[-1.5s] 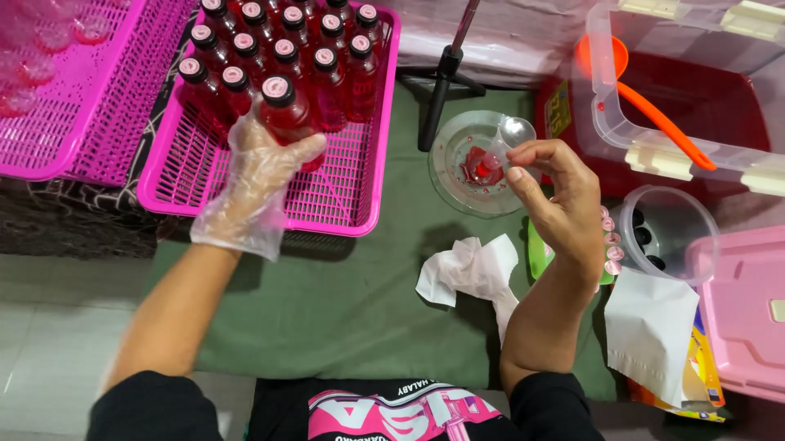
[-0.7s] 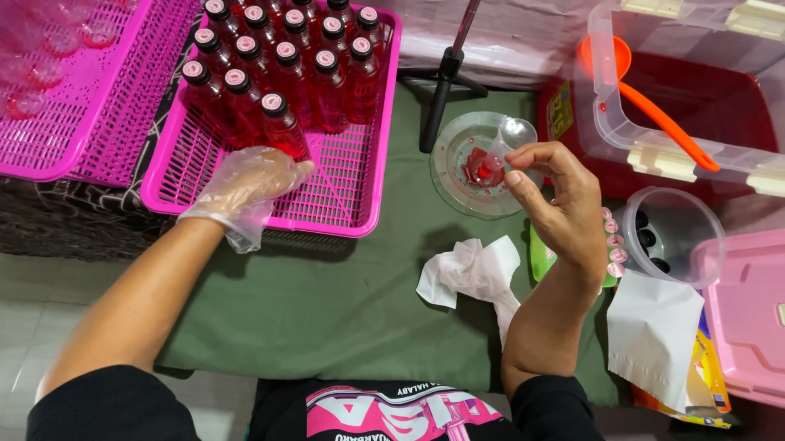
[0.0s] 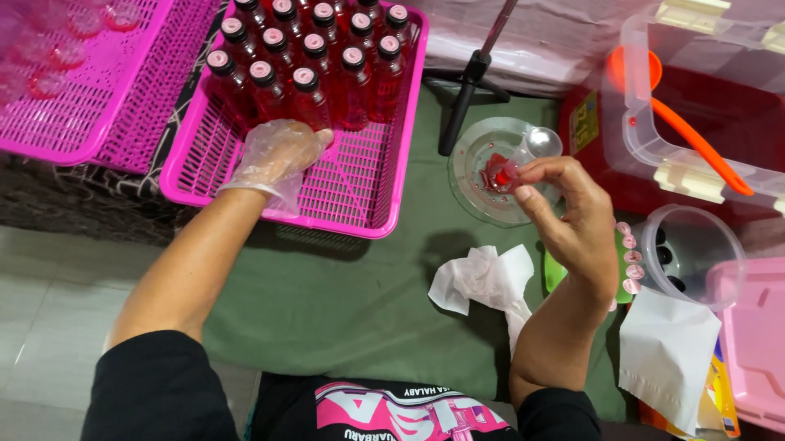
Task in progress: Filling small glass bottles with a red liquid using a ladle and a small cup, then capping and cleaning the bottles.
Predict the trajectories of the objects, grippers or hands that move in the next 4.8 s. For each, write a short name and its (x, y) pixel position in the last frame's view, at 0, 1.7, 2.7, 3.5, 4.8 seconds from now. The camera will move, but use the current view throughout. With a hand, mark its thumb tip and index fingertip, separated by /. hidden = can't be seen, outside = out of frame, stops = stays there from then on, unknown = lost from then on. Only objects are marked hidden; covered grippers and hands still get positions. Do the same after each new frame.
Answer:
empty clear bottle: hidden hidden (457, 183) (450, 176) (445, 168)
orange plastic ladle: (672, 118) (672, 118) (686, 126) (694, 128) (767, 173)
right hand: (515, 192)/(522, 181) (535, 202)/(540, 181) (699, 171)/(769, 161) (750, 180)/(746, 162) outside

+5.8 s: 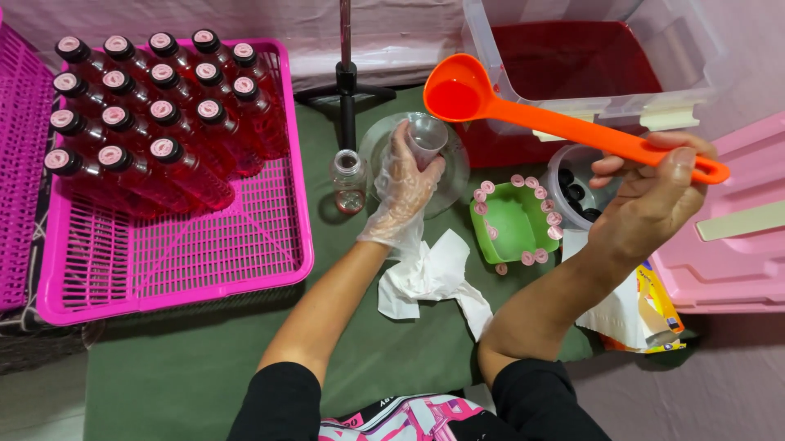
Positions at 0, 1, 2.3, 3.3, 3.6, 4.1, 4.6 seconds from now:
small clear measuring cup: (424, 141) (432, 124) (441, 101) (431, 105) stops
orange plastic ladle: (564, 126) (566, 142) (573, 86) (585, 99) (606, 98) (576, 108) (558, 116)
left hand: (440, 161)/(405, 122) (450, 134)/(421, 90) (457, 123)/(437, 78) (443, 130)/(429, 88) stops
right hand: (687, 152)/(653, 142) (660, 195)/(652, 184) (630, 110)/(621, 101) (670, 124)/(660, 120) (705, 147)/(690, 142) (694, 161)/(677, 147) (669, 165)/(658, 154)

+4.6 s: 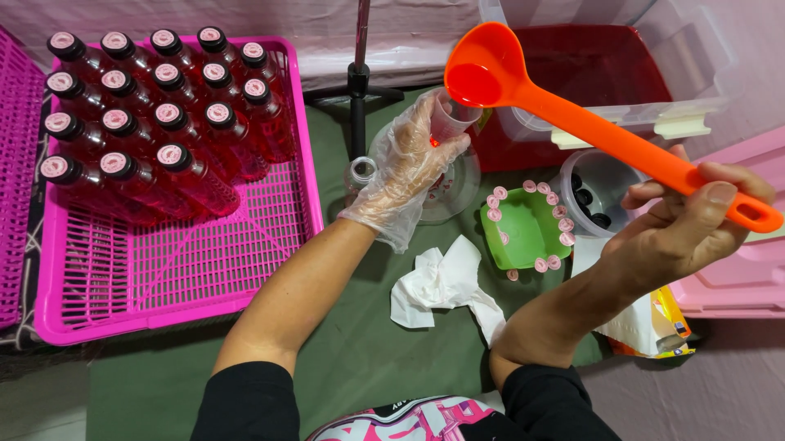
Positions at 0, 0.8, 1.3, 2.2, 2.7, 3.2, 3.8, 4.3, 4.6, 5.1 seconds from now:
orange plastic ladle: (601, 132) (594, 140) (589, 141) (584, 152) (597, 136) (649, 93) (583, 95) (575, 97) (598, 107) (638, 113)
right hand: (724, 188)/(706, 174) (711, 194)/(698, 178) (705, 198)/(697, 183) (682, 215)/(678, 208) (717, 183)/(701, 175) (756, 178)/(748, 159) (642, 119)/(636, 108) (638, 117)/(630, 108) (683, 133)/(676, 125) (743, 165)/(726, 159)

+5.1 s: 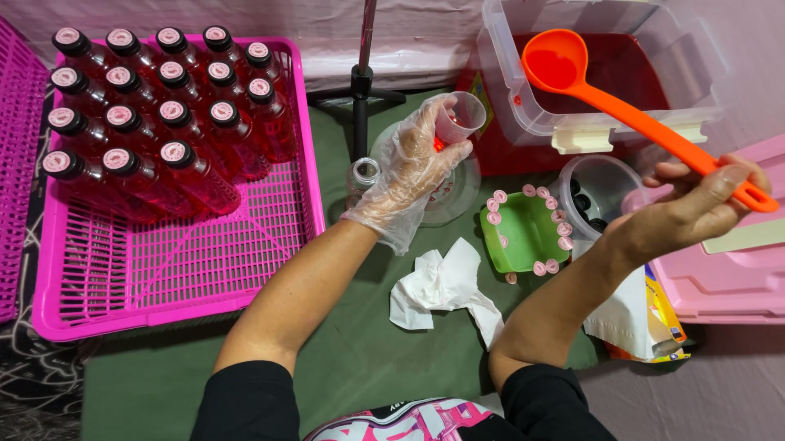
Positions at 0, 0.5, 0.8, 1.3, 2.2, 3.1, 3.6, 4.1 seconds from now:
orange plastic ladle: (638, 120) (623, 129) (606, 137) (607, 139) (602, 148) (588, 158) (578, 163) (589, 158)
right hand: (740, 172)/(722, 167) (751, 189)/(723, 172) (742, 188)/(710, 172) (731, 193)/(711, 178) (712, 202)/(707, 191) (686, 217)/(681, 213) (667, 224)/(664, 225) (681, 222)/(684, 211)

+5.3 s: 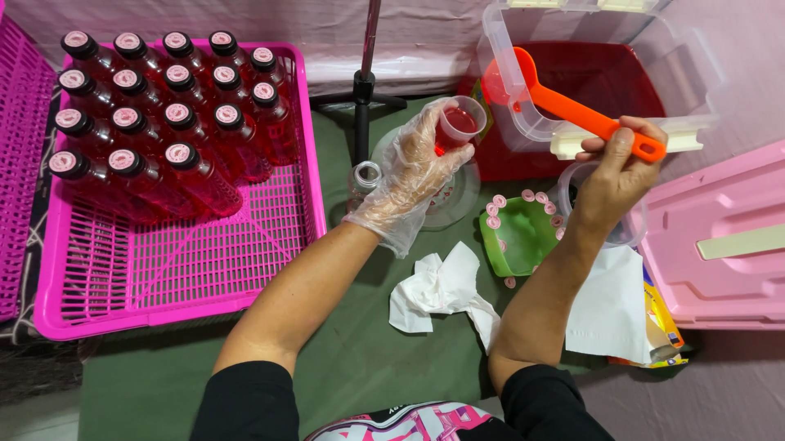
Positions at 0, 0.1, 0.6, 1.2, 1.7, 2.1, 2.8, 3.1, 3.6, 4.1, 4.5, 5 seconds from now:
orange plastic ladle: (570, 110) (580, 113) (631, 125) (614, 138) (606, 148) (602, 155) (602, 157) (602, 156) (601, 155) (627, 134) (639, 118) (604, 99)
right hand: (631, 131)/(623, 124) (651, 135)/(641, 130) (723, 171)/(711, 168) (738, 198)/(720, 184) (724, 204)/(709, 194) (718, 210)/(708, 200) (716, 215)/(706, 201) (716, 212)/(706, 199) (718, 210)/(706, 198) (751, 206)/(735, 190) (735, 183)/(721, 177) (657, 144)/(655, 133)

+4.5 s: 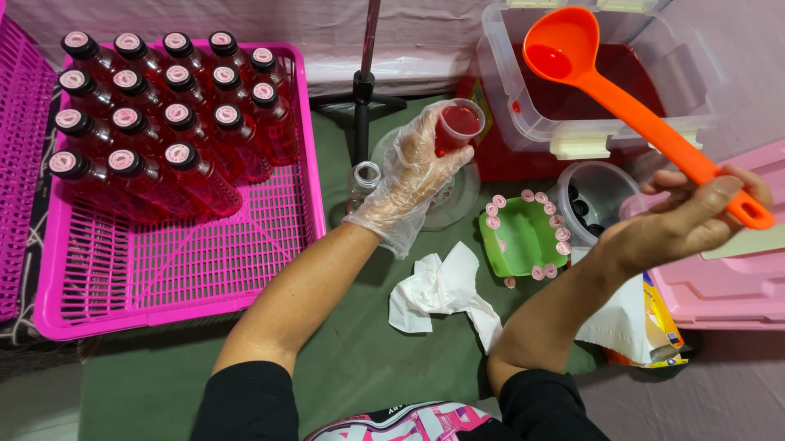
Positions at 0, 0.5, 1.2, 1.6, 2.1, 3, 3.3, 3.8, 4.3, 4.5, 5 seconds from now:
small clear measuring cup: (457, 129) (457, 128) (457, 130) (457, 129) (457, 130) (453, 143) (449, 151) (445, 158) (450, 163) stops
orange plastic ladle: (639, 118) (604, 99) (573, 111) (555, 101) (552, 99) (559, 100) stops
left hand: (468, 151)/(456, 106) (467, 152)/(455, 106) (467, 154)/(457, 109) (476, 152)/(454, 107) (475, 152)/(454, 107) (466, 163)/(452, 126) (460, 169)/(447, 134) (458, 174)/(444, 142) (465, 206)/(421, 153) (434, 242)/(424, 222) (389, 213)/(343, 181)
right hand: (735, 183)/(721, 177) (657, 144)/(655, 133) (635, 128)/(628, 132) (606, 123)/(608, 114) (596, 123)/(618, 115) (654, 143)/(676, 131) (686, 161)/(711, 147) (692, 168)/(706, 153) (603, 164)/(618, 146) (567, 163)/(586, 138) (464, 183)/(486, 132)

